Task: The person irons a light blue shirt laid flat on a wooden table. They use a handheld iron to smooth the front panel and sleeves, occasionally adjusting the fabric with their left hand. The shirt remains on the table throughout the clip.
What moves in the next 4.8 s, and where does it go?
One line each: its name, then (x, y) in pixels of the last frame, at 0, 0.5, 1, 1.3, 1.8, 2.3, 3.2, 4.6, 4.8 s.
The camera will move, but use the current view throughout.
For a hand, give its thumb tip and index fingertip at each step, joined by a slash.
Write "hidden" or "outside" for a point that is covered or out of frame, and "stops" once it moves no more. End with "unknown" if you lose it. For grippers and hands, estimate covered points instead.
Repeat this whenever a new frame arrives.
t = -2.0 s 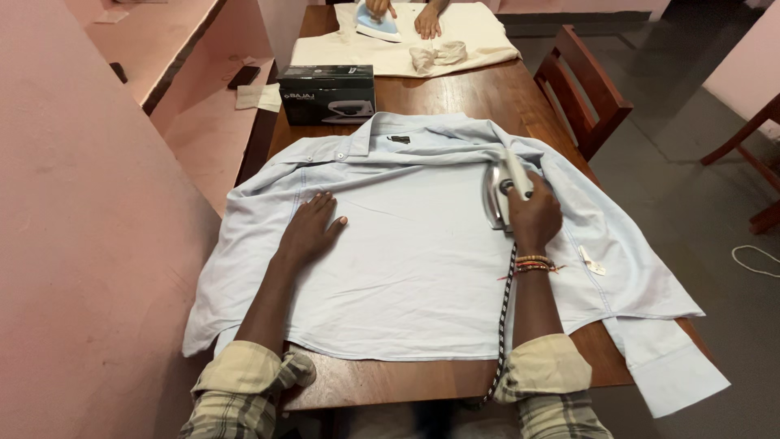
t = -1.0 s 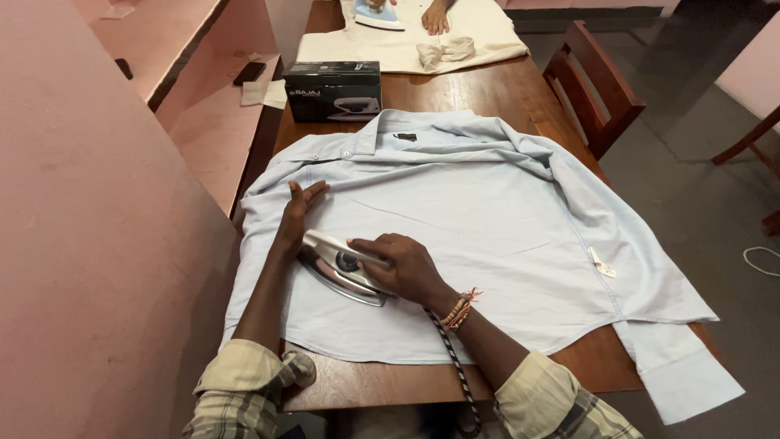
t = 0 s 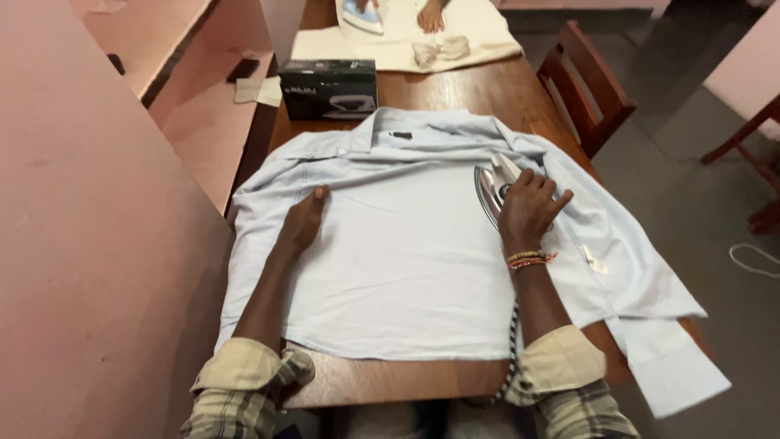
silver and white clothes iron: (501, 193) (499, 189) (485, 191) (393, 263) (366, 300) (363, 277) (412, 216) (462, 197) (406, 232)
left hand: (319, 189)/(325, 190) (329, 195)/(328, 190) (327, 195)/(325, 189) (326, 194)/(325, 190) (327, 194)/(325, 189) (328, 195)/(325, 187) (336, 211)/(331, 203) stops
right hand: (521, 190)/(529, 180) (501, 162)/(508, 159) (473, 168)/(478, 157) (390, 260)/(368, 241) (357, 297)/(353, 275) (355, 268)/(363, 253) (400, 192)/(418, 191) (454, 165)/(469, 167) (398, 210)/(414, 205)

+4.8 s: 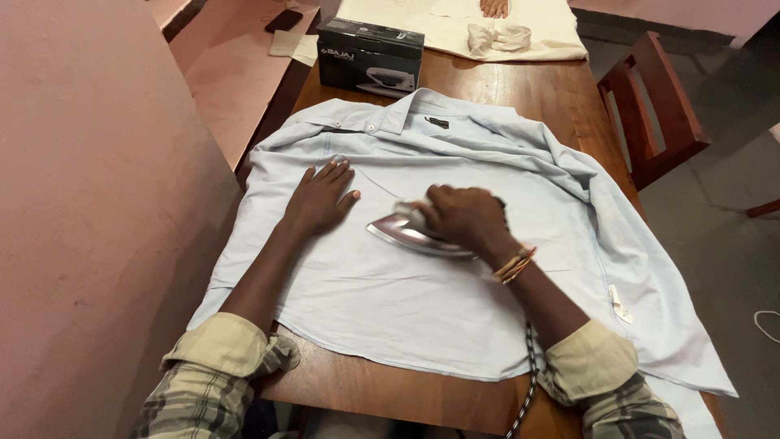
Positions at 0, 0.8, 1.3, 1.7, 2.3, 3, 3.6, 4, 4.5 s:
silver and white clothes iron: (423, 230) (380, 285) (427, 237) (472, 212) (525, 201) (530, 202) (514, 208) (407, 232) (350, 288)
light blue long-sleeved shirt: (427, 238) (427, 238) (427, 238) (427, 238) (427, 238) (423, 240) (414, 252) (412, 261) (425, 255)
left hand: (357, 194)/(351, 169) (354, 195)/(349, 170) (354, 194)/(347, 169) (354, 193)/(347, 168) (355, 195)/(348, 169) (496, 332)/(514, 301) (522, 409)/(543, 354) (401, 145)/(409, 156) (370, 156)/(363, 155)
right hand: (420, 206)/(438, 204) (373, 267)/(398, 262) (421, 204)/(444, 212) (471, 177)/(488, 186) (528, 163)/(544, 176) (533, 161)/(548, 176) (518, 175)/(538, 185) (402, 211)/(420, 195) (333, 278)/(360, 269)

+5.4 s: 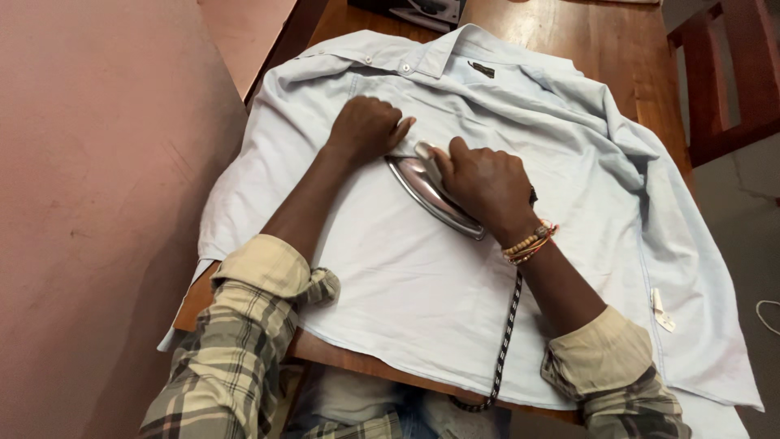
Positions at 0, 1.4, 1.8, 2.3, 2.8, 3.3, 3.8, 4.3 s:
silver and white clothes iron: (438, 191) (578, 167) (452, 208) (373, 276) (435, 235) (476, 199) (515, 186) (568, 187)
left hand: (410, 123)/(390, 130) (413, 157)/(393, 107) (410, 146)/(395, 106) stops
right hand: (435, 155)/(461, 165) (593, 118)/(612, 143) (445, 185)/(468, 177) (362, 270)/(394, 256) (420, 203)/(443, 209) (468, 158)/(489, 171) (509, 136)/(531, 159) (568, 138)/(581, 171)

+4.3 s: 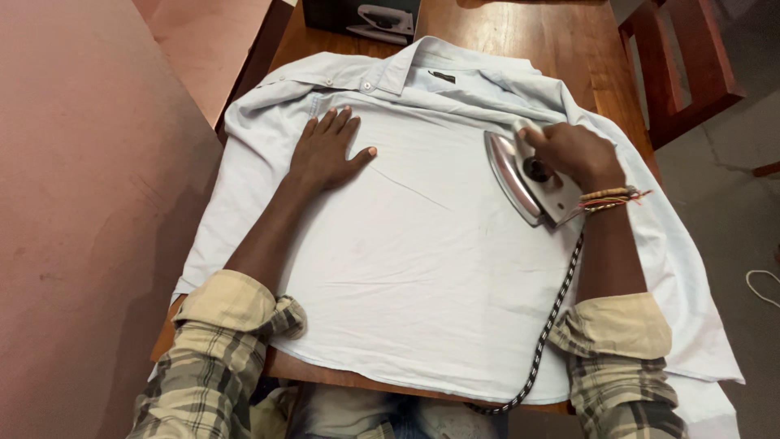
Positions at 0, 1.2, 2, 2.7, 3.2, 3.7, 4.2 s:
silver and white clothes iron: (531, 177) (397, 283) (372, 303) (442, 187) (503, 163) (538, 162) (419, 224)
right hand: (524, 130)/(542, 160) (421, 276)/(383, 272) (357, 316)/(366, 296) (427, 149)/(459, 154) (491, 121)/(521, 132) (534, 116)/(563, 128) (421, 204)/(427, 195)

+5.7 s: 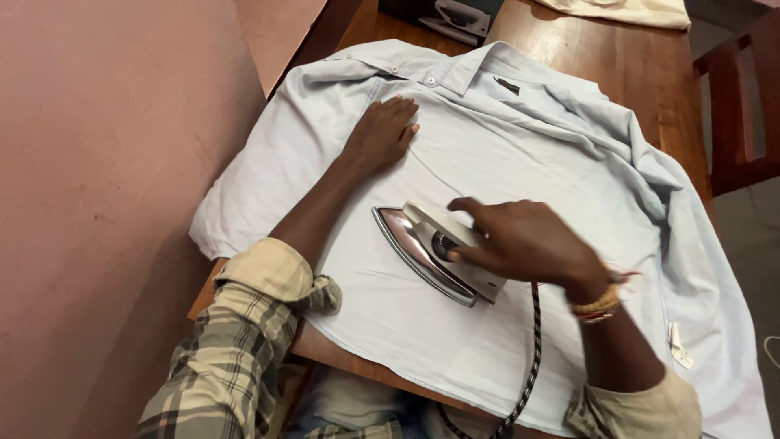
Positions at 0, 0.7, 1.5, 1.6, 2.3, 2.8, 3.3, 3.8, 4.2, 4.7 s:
silver and white clothes iron: (440, 252) (433, 199) (447, 185) (448, 185) (469, 175) (494, 182) (507, 175) (530, 172) (545, 173) (579, 182)
left hand: (416, 128)/(415, 106) (410, 110)/(402, 115) (406, 128)/(408, 116) (405, 126)/(407, 118) (413, 131)/(407, 119) stops
right hand: (458, 250)/(452, 206) (445, 192)/(440, 158) (460, 174)/(457, 145) (464, 176)/(461, 146) (483, 166)/(484, 137) (505, 168)/(507, 142) (517, 164)/(524, 133) (539, 157)/(545, 129) (553, 160)/(567, 130) (589, 168)/(611, 142)

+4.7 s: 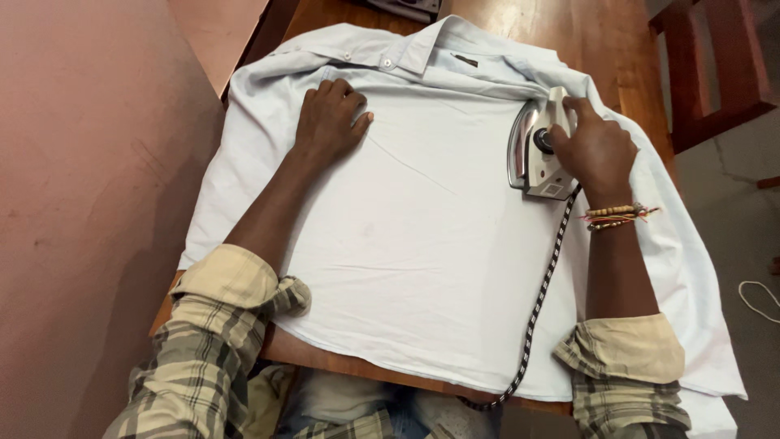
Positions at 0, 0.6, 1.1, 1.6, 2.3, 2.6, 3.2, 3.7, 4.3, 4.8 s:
silver and white clothes iron: (542, 146) (558, 154) (450, 210) (408, 197) (433, 194) (470, 176) (518, 183) (564, 186) (585, 179) (383, 285)
left hand: (369, 117)/(361, 105) (369, 116)/(362, 102) (368, 114)/(360, 101) (367, 111)/(357, 103) (388, 118)/(378, 94) (396, 131)/(374, 91) (396, 137)/(373, 93) (397, 138)/(374, 92) stops
right hand: (551, 132)/(570, 102) (565, 129)/(587, 119) (464, 197)/(459, 162) (413, 175)/(424, 157) (418, 146)/(446, 174) (454, 121)/(486, 152) (509, 124)/(535, 160) (561, 130)/(579, 169) (577, 128)/(587, 161) (372, 277)/(401, 273)

